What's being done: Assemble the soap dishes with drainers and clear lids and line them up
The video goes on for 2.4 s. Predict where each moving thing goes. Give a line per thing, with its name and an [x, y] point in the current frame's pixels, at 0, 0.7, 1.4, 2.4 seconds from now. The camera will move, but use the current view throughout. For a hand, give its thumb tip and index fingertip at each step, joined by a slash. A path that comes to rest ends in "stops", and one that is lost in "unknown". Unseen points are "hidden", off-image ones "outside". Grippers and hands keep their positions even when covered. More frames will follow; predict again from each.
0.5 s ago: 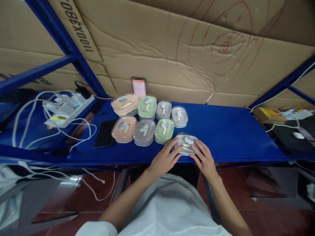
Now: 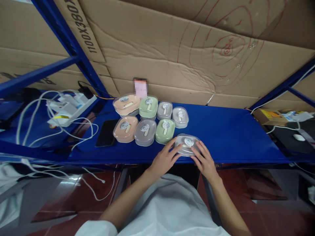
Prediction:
gray soap dish with clear lid: [187, 144] [188, 136] [186, 133] [202, 122]
left hand: [180, 155]/[182, 145] [182, 152]/[185, 144] [182, 142]/[184, 137] [151, 105]/[147, 96]
right hand: [193, 157]/[192, 149] [196, 148]/[193, 139] [192, 143]/[190, 131] [204, 116]/[207, 116]

